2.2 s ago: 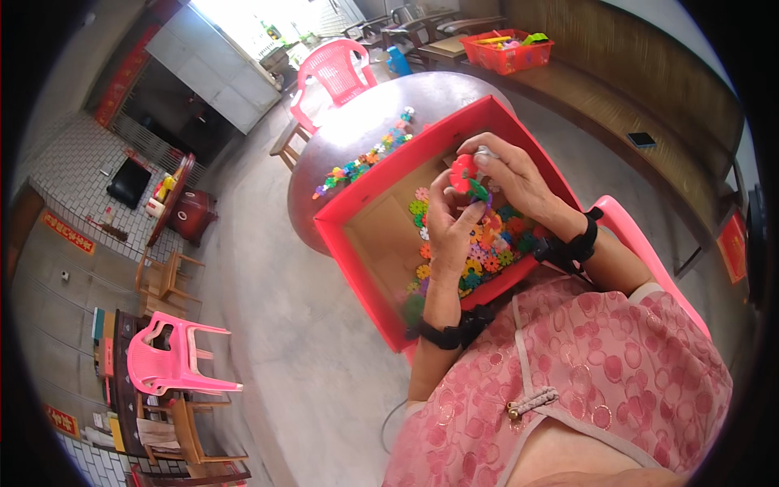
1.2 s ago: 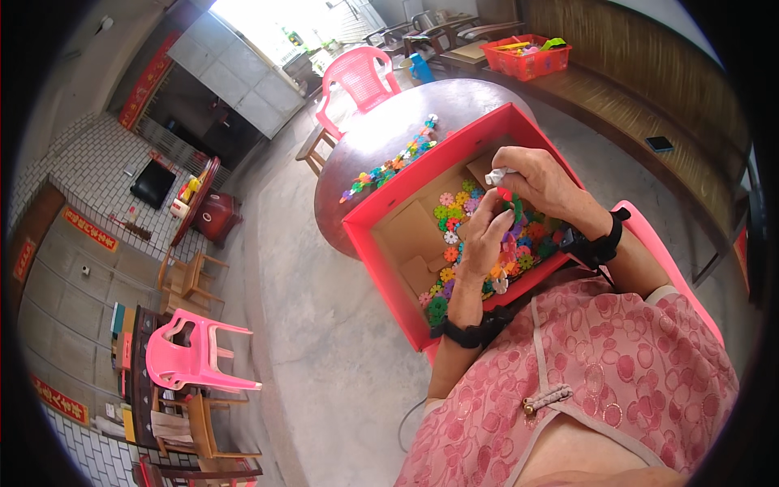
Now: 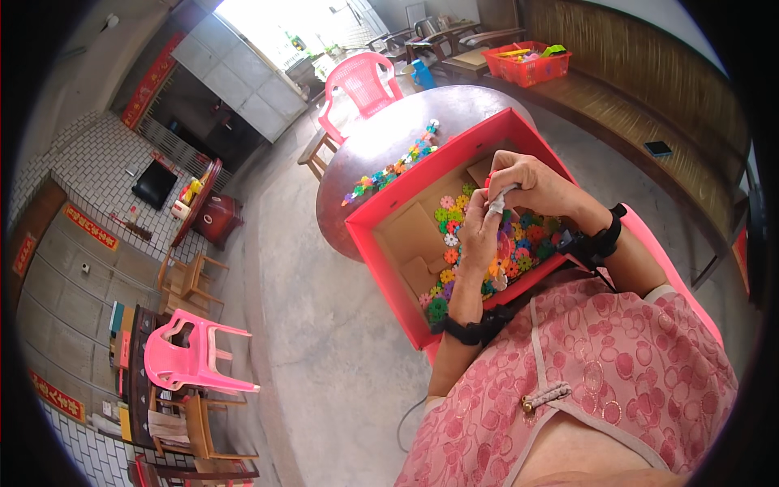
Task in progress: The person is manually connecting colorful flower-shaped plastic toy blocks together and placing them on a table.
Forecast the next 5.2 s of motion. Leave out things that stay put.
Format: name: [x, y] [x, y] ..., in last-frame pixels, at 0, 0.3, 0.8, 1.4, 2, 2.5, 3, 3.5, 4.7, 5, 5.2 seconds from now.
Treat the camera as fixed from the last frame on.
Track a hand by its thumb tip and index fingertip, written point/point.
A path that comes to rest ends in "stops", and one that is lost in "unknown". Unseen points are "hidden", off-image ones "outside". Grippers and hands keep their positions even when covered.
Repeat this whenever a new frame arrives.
crumpled white wipe: [499, 200] [494, 180] [506, 166] [504, 164] [493, 191] [491, 187] [583, 75] [497, 163] [495, 166] [476, 204] [509, 202]
red plastic flower block: [489, 183] [497, 194] [496, 179] [508, 188] [495, 211] [495, 205] [572, 106] hidden hidden hidden hidden
green plastic flower block: [503, 217] [507, 207] [489, 199] [505, 208] hidden hidden [486, 206] [477, 209] [500, 189] stops
left hand: [495, 198]/[501, 193] [498, 198]/[507, 190] [491, 193]/[480, 190] [513, 205]/[500, 200] [511, 201]/[498, 193] [509, 199]/[502, 186] [498, 198]/[492, 178] [489, 196]/[463, 175] [505, 194]/[507, 183] [507, 202]/[508, 193] [525, 208]/[519, 194]
right hand: [501, 202]/[495, 197] [495, 180]/[495, 173] [498, 165]/[496, 162] [504, 166]/[504, 155] [495, 195]/[491, 181] [495, 189]/[496, 178] [572, 82]/[560, 79] [496, 164]/[486, 161] [497, 169]/[486, 155] [488, 199]/[476, 188] [513, 204]/[493, 189]

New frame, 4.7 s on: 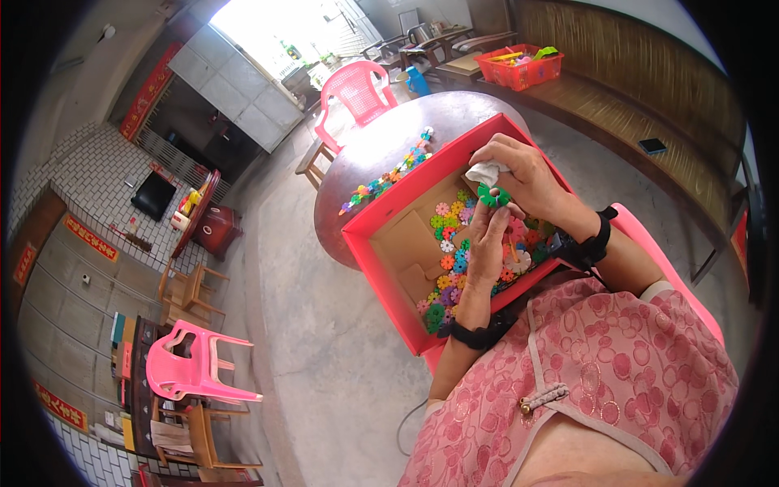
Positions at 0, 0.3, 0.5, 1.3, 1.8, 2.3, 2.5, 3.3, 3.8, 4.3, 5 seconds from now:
crumpled white wipe: [486, 173] [469, 211] [501, 208] [489, 187] [507, 181] [513, 177] [516, 170] [518, 184] [510, 177] [517, 194] [523, 178]
green plastic flower block: [492, 195] [495, 195] [497, 196] [507, 198] [516, 195] [512, 192] [515, 189] [507, 190] [507, 192] [506, 206] [510, 183]
purple plastic flower block: hidden hidden hidden hidden hidden hidden [522, 202] [515, 208] [510, 208] [520, 224] [514, 220]
pink plastic flower block: hidden hidden hidden hidden hidden hidden hidden hidden [518, 230] [514, 247] hidden
orange plastic flower block: hidden hidden hidden hidden hidden hidden hidden hidden [523, 248] [519, 264] hidden
white plastic flower block: hidden hidden hidden hidden hidden hidden hidden hidden [529, 268] [516, 282] hidden
left hand: [497, 200]/[499, 189] [500, 207]/[501, 199] [517, 213]/[512, 199] [523, 199]/[497, 171] [524, 199]/[493, 167] [522, 194]/[484, 165] [531, 199]/[502, 172] [522, 205]/[515, 192] [504, 196]/[514, 188] [504, 209]/[527, 208] [524, 221]/[534, 209]
right hand: [487, 176]/[476, 163] [480, 206]/[468, 195] [505, 209]/[485, 196] [500, 181]/[493, 174] [506, 179]/[506, 174] [510, 178]/[499, 172] [510, 157]/[508, 157] [503, 168]/[503, 162] [497, 176]/[495, 161] [504, 199]/[499, 187] [518, 156]/[514, 160]

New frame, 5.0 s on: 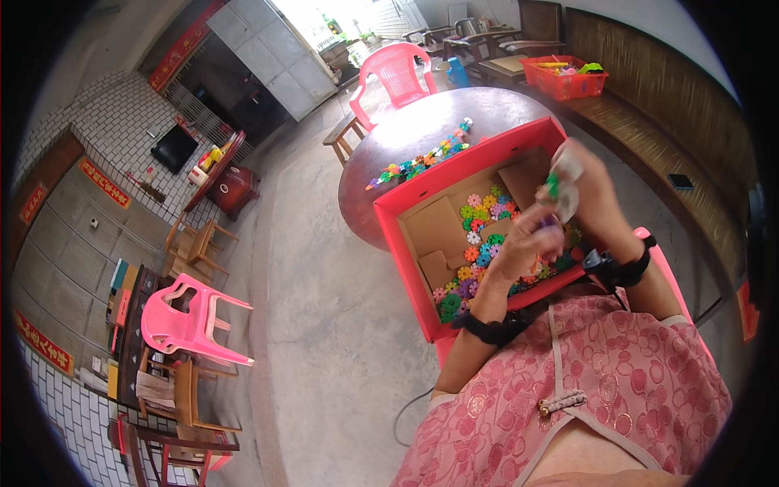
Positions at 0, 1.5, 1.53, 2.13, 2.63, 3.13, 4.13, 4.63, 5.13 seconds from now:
crumpled white wipe: [566, 183] [536, 179] [534, 184] [539, 193] [536, 195] [555, 198] [544, 181] [540, 184] [538, 187]
purple plastic flower block: [549, 223] hidden hidden hidden hidden [540, 201] [553, 212] [530, 207] [534, 206]
left hand: [559, 226]/[569, 216] [544, 209]/[554, 201] [539, 206]/[549, 199] [549, 213]/[551, 205] [556, 215]/[553, 201] [555, 220]/[554, 202] [570, 226]/[562, 207] [545, 205]/[541, 191] [541, 216]/[536, 203]
right hand: [565, 161]/[559, 164] [534, 177]/[533, 162] [531, 179]/[531, 164] [534, 195]/[538, 183] [535, 197]/[535, 184] [554, 200]/[534, 184] [538, 182]/[539, 174] [537, 176]/[530, 163] [540, 187]/[536, 179]

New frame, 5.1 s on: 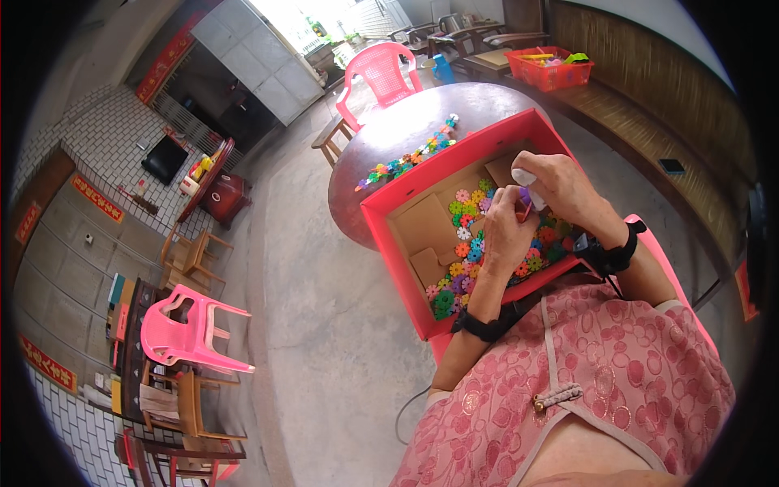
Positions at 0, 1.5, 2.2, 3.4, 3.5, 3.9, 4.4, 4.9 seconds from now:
crumpled white wipe: [525, 179] [529, 193] [536, 155] [534, 198] [534, 196] [526, 213] [532, 183] [530, 195]
purple plastic flower block: [522, 198] hidden [520, 157] hidden hidden hidden hidden hidden
pink plastic flower block: hidden hidden [476, 197] [481, 195] [480, 196] [510, 204] [546, 215] hidden
white plastic flower block: hidden hidden [506, 241] [525, 215] [520, 216] hidden hidden hidden
left hand: [530, 208]/[524, 195] [548, 213]/[537, 205] [482, 183]/[489, 180] [489, 179]/[512, 177] [487, 179]/[510, 178] [557, 220]/[554, 214] [561, 222]/[558, 213] [557, 217]/[552, 210]
right hand: [527, 179]/[523, 171] [529, 203]/[538, 187] [529, 159]/[523, 146] [534, 201]/[523, 183] [535, 197]/[524, 180] [529, 212]/[514, 189] [538, 191]/[536, 177] [537, 192]/[528, 182]

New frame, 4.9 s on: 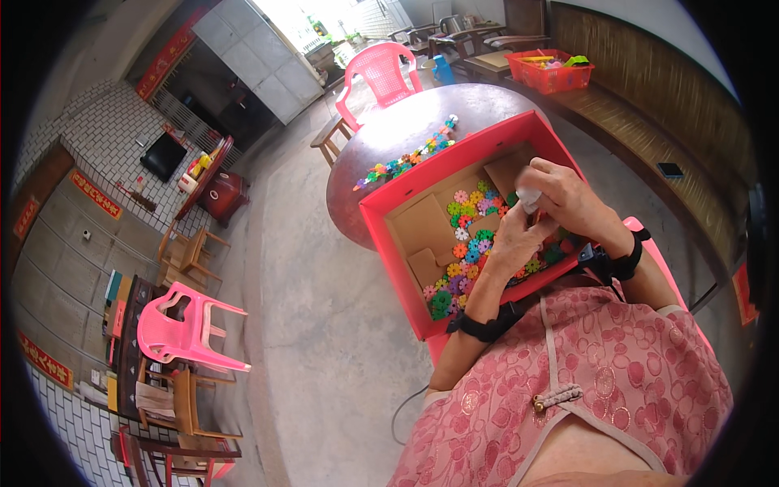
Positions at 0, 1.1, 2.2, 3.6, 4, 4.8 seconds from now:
crumpled white wipe: [528, 197] [536, 178] [548, 167] [545, 171] [536, 197] [545, 166]
pink plastic flower block: hidden [512, 188] [544, 197] [540, 198] [534, 187] [523, 166]
orange plastic flower block: hidden [518, 205] [547, 215] hidden hidden [485, 208]
white plastic flower block: hidden hidden [538, 234] [538, 237] [523, 230] [495, 219]
left hand: [555, 219]/[549, 212] [536, 203]/[528, 181] [536, 202]/[551, 191] [542, 205]/[545, 193] [546, 217]/[548, 205] [466, 191]/[476, 183]
right hand: [535, 194]/[527, 183] [530, 179]/[524, 173] [533, 178]/[538, 173] [534, 175]/[531, 170] [533, 203]/[539, 188] [542, 163]/[531, 144]

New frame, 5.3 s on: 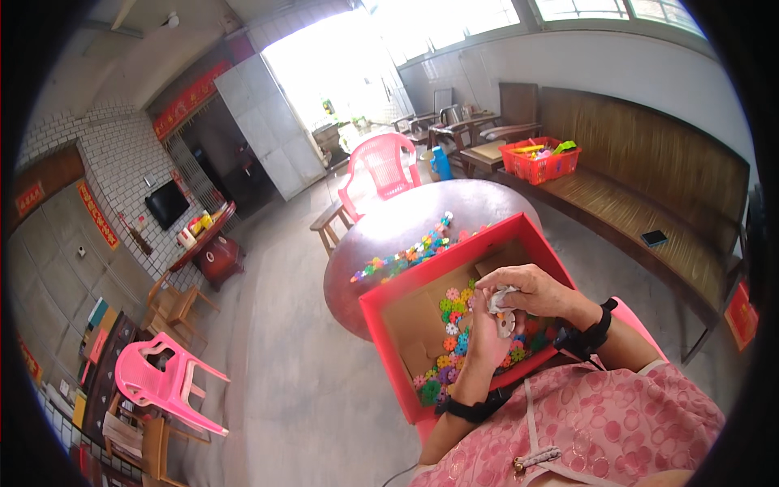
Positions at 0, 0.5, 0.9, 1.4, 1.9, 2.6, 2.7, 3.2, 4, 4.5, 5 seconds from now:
crumpled white wipe: [502, 298] [509, 283] [518, 283] [498, 289] [509, 285] [519, 290] [522, 287] [528, 292] [529, 289] [523, 291] [518, 304]
orange plastic flower block: [500, 317] [507, 306] [511, 297] [503, 292] [495, 286] [505, 285] [506, 280] [515, 276] [508, 273] [502, 274] hidden
white plastic flower block: [505, 324] [507, 316] [508, 311] [497, 311] [492, 307] [508, 306] [507, 298] [514, 299] [504, 292] [505, 296] hidden
left hand: [484, 293]/[506, 293] [493, 291]/[500, 279] [500, 295]/[507, 280] [490, 291]/[490, 279] [478, 285]/[484, 276] [491, 281]/[486, 278] [490, 280]/[490, 278] [497, 284]/[504, 278] [503, 289]/[499, 274] [496, 286]/[498, 279] [504, 294]/[510, 284]
right hand: [499, 306]/[480, 286] [507, 284]/[500, 272] [509, 280]/[505, 272] [490, 296]/[494, 284] [504, 289]/[487, 278] [510, 280]/[501, 278] [512, 276]/[501, 272] [517, 275]/[502, 270] [523, 263]/[513, 251] [516, 269]/[512, 258] [508, 281]/[512, 275]

